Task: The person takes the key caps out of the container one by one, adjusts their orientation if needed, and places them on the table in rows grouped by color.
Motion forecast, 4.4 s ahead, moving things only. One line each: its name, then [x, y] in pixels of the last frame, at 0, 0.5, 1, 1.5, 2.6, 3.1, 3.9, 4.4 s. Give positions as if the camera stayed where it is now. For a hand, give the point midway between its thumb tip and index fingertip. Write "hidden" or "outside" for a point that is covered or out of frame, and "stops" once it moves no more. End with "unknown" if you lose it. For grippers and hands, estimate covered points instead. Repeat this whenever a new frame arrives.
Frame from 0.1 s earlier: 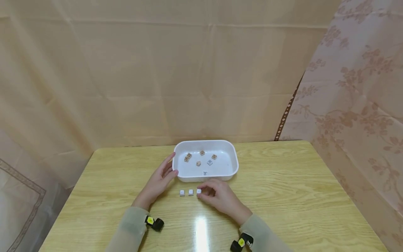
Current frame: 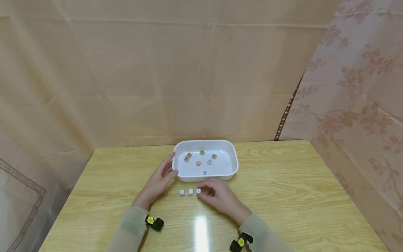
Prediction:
right hand: [198, 192] [198, 192] [199, 192] [199, 192] [197, 193] [203, 176] [205, 157] [207, 161]

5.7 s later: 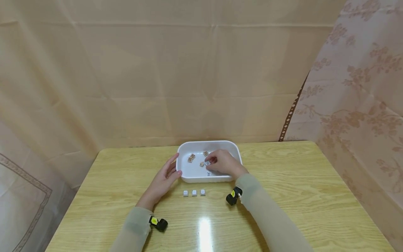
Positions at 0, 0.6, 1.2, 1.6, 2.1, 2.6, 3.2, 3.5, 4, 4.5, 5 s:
white key cap: [208, 163] [207, 163] [206, 161] [205, 160] [205, 159] [205, 158] [210, 156] [214, 165] [213, 175] [215, 182] [213, 189]
right hand: [207, 165] [206, 166] [204, 163] [204, 162] [205, 161] [204, 160] [209, 157] [212, 167] [212, 177] [214, 184] [211, 190]

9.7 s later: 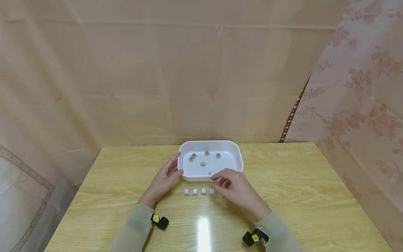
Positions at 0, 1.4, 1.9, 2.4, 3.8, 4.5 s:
white key cap: [210, 173] hidden hidden hidden [209, 164] [206, 160]
right hand: [212, 183] [206, 164] [207, 168] [207, 168] [208, 167] [206, 162]

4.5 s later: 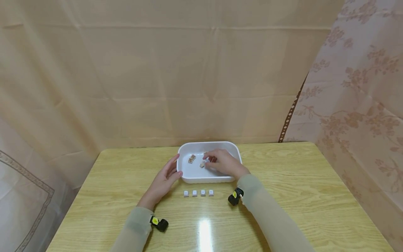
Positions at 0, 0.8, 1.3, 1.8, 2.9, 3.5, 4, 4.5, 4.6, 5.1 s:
white key cap: [205, 161] [208, 160] [209, 158] [207, 158] [216, 162] [217, 175] [216, 189] [217, 192] stops
right hand: [205, 163] [207, 161] [207, 160] [206, 160] [215, 164] [217, 177] [216, 190] [216, 193] stops

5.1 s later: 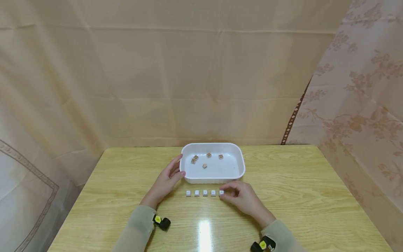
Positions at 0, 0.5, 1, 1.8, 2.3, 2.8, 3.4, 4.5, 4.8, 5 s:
right hand: [221, 193] [221, 193] [221, 193] [224, 191] [205, 163] [195, 157] [196, 161] [195, 158] [198, 159] [198, 159]

